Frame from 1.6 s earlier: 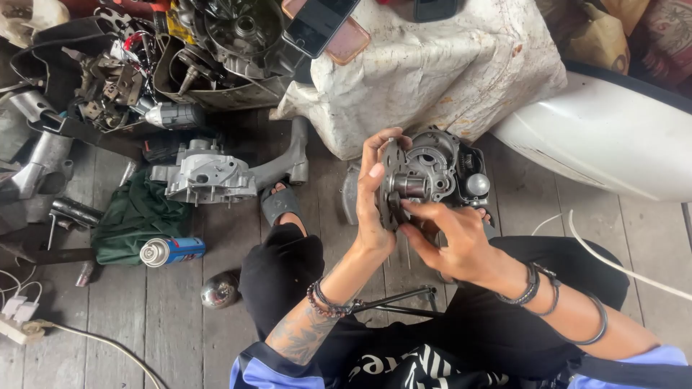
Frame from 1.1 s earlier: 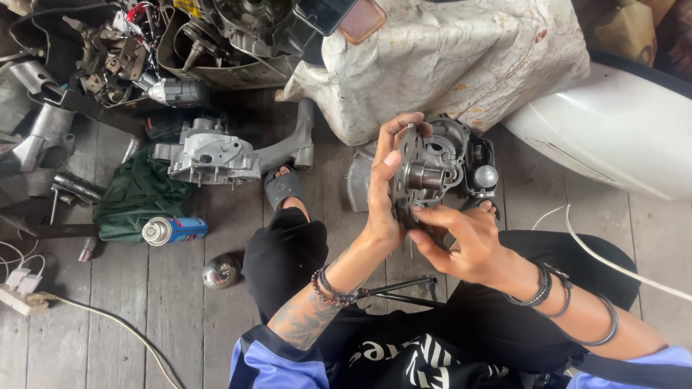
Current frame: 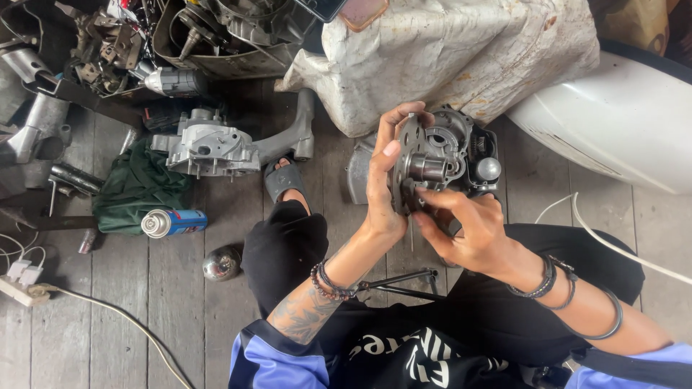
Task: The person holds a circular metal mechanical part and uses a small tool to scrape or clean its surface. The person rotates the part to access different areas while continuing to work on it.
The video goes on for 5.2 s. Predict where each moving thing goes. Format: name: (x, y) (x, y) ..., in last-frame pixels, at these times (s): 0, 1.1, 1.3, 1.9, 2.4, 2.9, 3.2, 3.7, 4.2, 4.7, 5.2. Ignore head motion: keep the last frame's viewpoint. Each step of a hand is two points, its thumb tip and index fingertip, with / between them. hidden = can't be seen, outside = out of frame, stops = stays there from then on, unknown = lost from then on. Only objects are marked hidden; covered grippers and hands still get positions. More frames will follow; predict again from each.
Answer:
perforated metal disc with hub: (411, 166) (406, 162) (402, 162) (404, 163) (411, 162) (416, 163) (426, 168) stops
long black curved tool: (423, 207) (410, 201) (411, 210) (417, 203) (454, 171) (458, 160) (449, 162) (443, 163) (447, 161) (453, 149) (446, 160)
left hand: (395, 144)/(422, 108) (371, 127)/(424, 101) (370, 134)/(416, 101) (376, 146)/(414, 105) (376, 144)/(421, 104) (380, 147)/(428, 99) (400, 160)/(445, 107) (401, 168)/(445, 107) (388, 157)/(438, 103) stops
right hand: (419, 210)/(418, 191) (437, 206)/(422, 198) (436, 206)/(423, 202) (437, 202)/(430, 196) (456, 175)/(455, 167) (465, 173)/(470, 154) (455, 173)/(457, 150) (454, 185)/(457, 150) (452, 179)/(458, 149) (455, 166)/(468, 135) (449, 176)/(457, 146)

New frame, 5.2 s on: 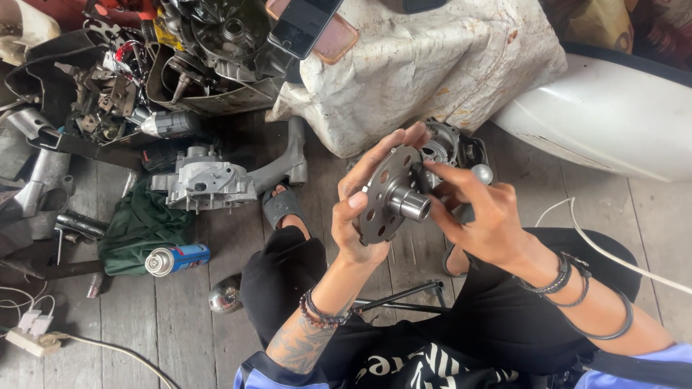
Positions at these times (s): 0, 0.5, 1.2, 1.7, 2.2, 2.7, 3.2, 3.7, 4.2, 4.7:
perforated metal disc with hub: (394, 197) (395, 197) (389, 190) (408, 197) (406, 201) (411, 203) (412, 205) (419, 204) stops
long black curved tool: (425, 180) (427, 180) (424, 173) (449, 190) (461, 184) (467, 173) (462, 177) (475, 161) (460, 173) (466, 167)
left hand: (363, 193)/(404, 133) (364, 193)/(409, 134) (352, 169)/(395, 125) (401, 194)/(424, 124) (399, 192)/(428, 137) (403, 196)/(433, 139) (404, 202)/(436, 138) (419, 208)/(446, 139) (417, 207)/(443, 138) (417, 202)/(444, 137)
right hand: (430, 195)/(432, 167) (430, 194)/(433, 166) (430, 189)/(430, 161) (437, 187)/(430, 164) (441, 183)/(451, 177) (449, 175)/(457, 167) (443, 183)/(449, 173) (458, 171)/(463, 157) (443, 186)/(450, 173) (448, 178)/(456, 162)

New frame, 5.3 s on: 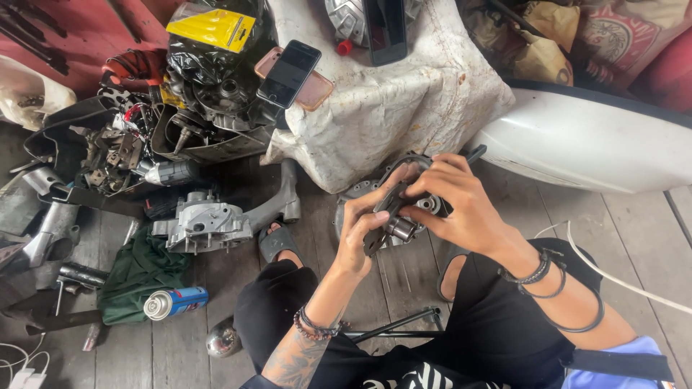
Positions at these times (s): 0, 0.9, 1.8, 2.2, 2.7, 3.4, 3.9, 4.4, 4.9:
long black curved tool: (424, 192) (429, 182) (418, 190) (420, 192) (416, 196) (419, 193) (409, 202) (421, 190) (419, 193)
right hand: (402, 211)/(407, 196) (410, 197)/(415, 178) (410, 200)/(412, 185) (408, 204)/(413, 189) (405, 207)/(408, 194) (410, 201)/(415, 187) (404, 211)/(408, 198) (412, 198)/(417, 185) (408, 204)/(413, 190)

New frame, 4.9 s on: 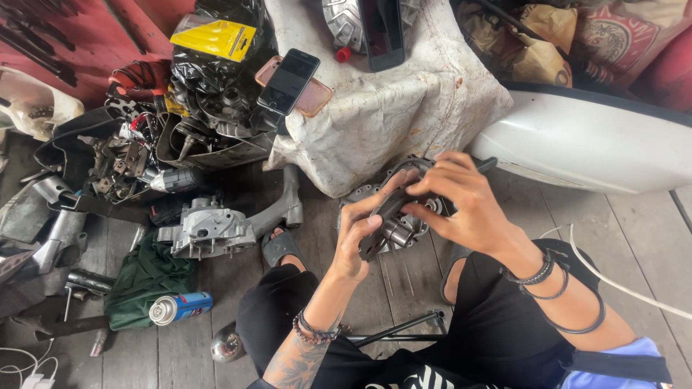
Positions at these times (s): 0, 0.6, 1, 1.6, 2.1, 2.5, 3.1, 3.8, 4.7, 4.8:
left hand: (381, 220)/(403, 169) (375, 219)/(399, 168) (374, 217)/(398, 168) (368, 219)/(397, 167) (365, 219)/(396, 166) (358, 220)/(391, 162) (352, 219)/(388, 165) (353, 220)/(385, 164) (369, 221)/(396, 167) (367, 217)/(395, 166)
right hand: (405, 208)/(409, 193) (405, 202)/(413, 192) (405, 203)/(412, 191) (406, 200)/(414, 191) (404, 204)/(412, 195) (410, 194)/(417, 190) (410, 197)/(415, 193) (406, 205)/(411, 198) (409, 198)/(414, 189) (412, 193)/(415, 184)

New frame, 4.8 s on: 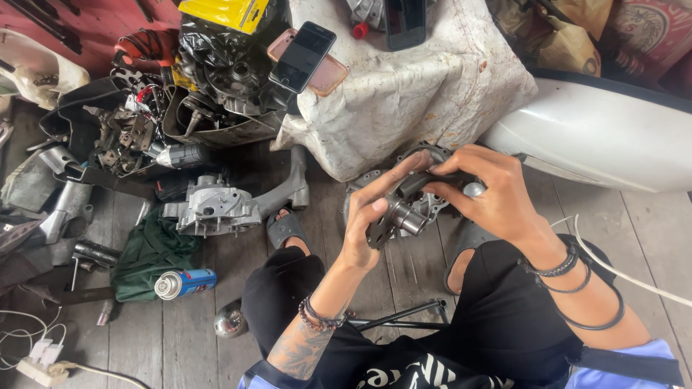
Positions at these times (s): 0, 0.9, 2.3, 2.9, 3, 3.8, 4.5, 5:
long black curved tool: (441, 178) (442, 179) (420, 195) (428, 186) (415, 202) stops
left hand: (385, 204)/(416, 152) (400, 198)/(429, 160) (404, 195)/(426, 164) (403, 195)/(423, 163) (403, 195)/(423, 163) (405, 204)/(429, 167) (407, 198)/(429, 165) (404, 197)/(425, 164)
right hand: (430, 181)/(435, 172) (418, 197)/(435, 175) (408, 210)/(426, 189) (413, 200)/(431, 181) (404, 216)/(421, 192) stops

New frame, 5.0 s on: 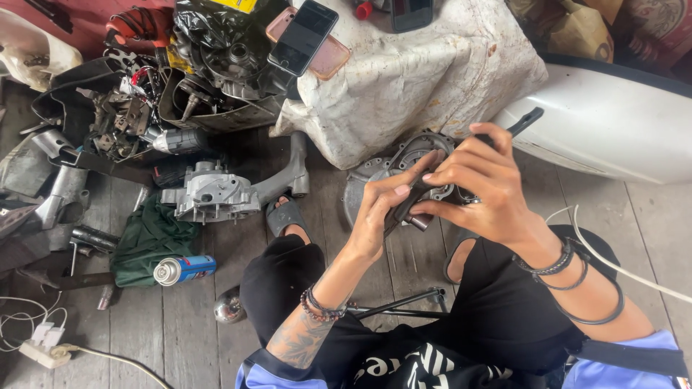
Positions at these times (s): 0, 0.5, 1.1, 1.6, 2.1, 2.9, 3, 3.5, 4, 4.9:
long black curved tool: (423, 187) (428, 182) (432, 177) (437, 175) (432, 177) (423, 184) (425, 184) (420, 188) (428, 181) (442, 173)
left hand: (408, 186)/(431, 152) (403, 186)/(429, 150) (405, 188)/(430, 150) (406, 192)/(434, 155) (407, 190)/(433, 150) (405, 185)/(425, 150) (408, 190)/(429, 155) (406, 185)/(426, 150) (409, 188)/(430, 148) (396, 197)/(428, 143)
right hand: (411, 201)/(429, 182) (412, 195)/(431, 176) (414, 196)/(436, 173) (421, 192)/(442, 168) (420, 193)/(438, 171) (411, 198)/(428, 179) (412, 200)/(431, 178) (406, 203)/(425, 184) (411, 197)/(431, 174) (420, 183)/(438, 167)

